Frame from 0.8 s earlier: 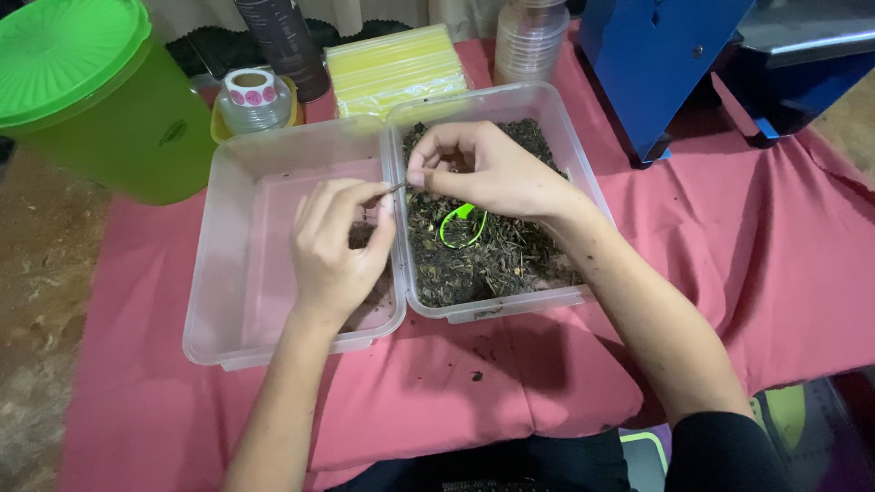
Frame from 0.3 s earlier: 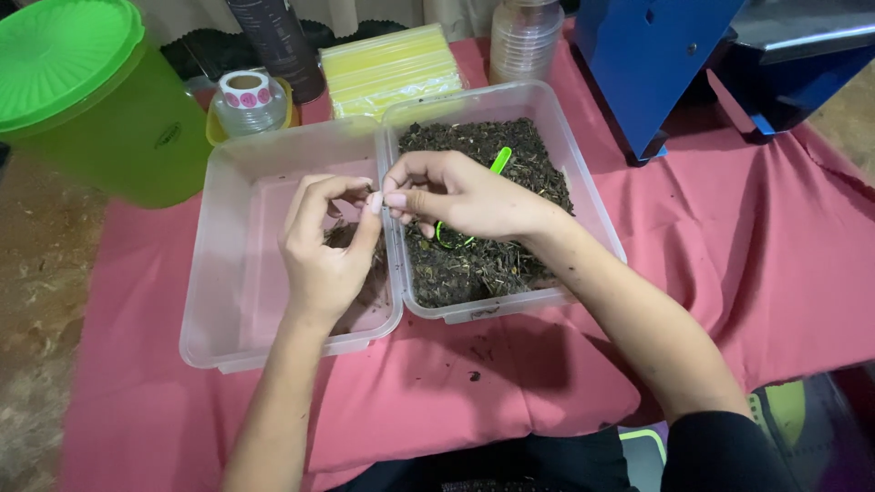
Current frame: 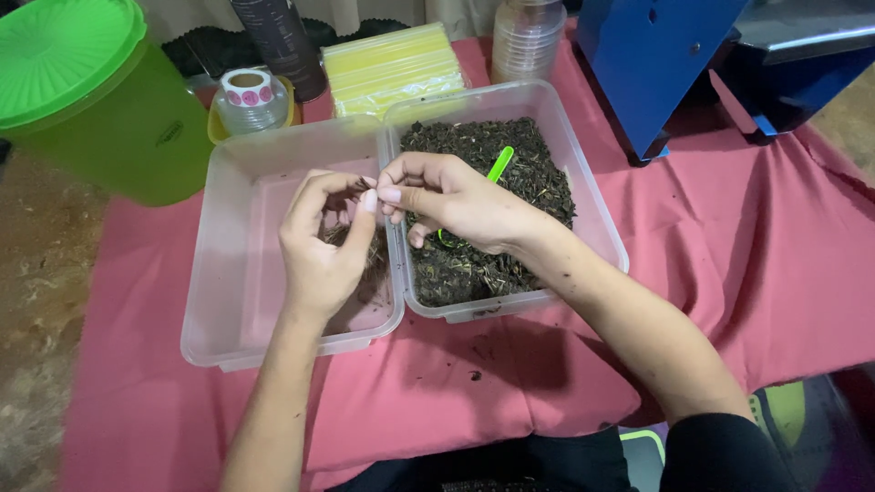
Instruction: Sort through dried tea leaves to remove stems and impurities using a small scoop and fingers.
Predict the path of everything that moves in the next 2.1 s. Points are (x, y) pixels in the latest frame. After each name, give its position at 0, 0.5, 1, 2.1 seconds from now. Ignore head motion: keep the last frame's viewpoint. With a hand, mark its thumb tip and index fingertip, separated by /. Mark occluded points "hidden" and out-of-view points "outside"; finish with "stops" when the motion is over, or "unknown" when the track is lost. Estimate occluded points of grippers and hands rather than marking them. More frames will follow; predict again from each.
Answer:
left hand: (371, 192)/(364, 186) (369, 196)/(364, 191) (372, 194)/(362, 190) (360, 185)/(346, 188)
right hand: (382, 192)/(374, 201) (387, 184)/(383, 179) (386, 187)/(382, 187) (393, 170)/(386, 159)

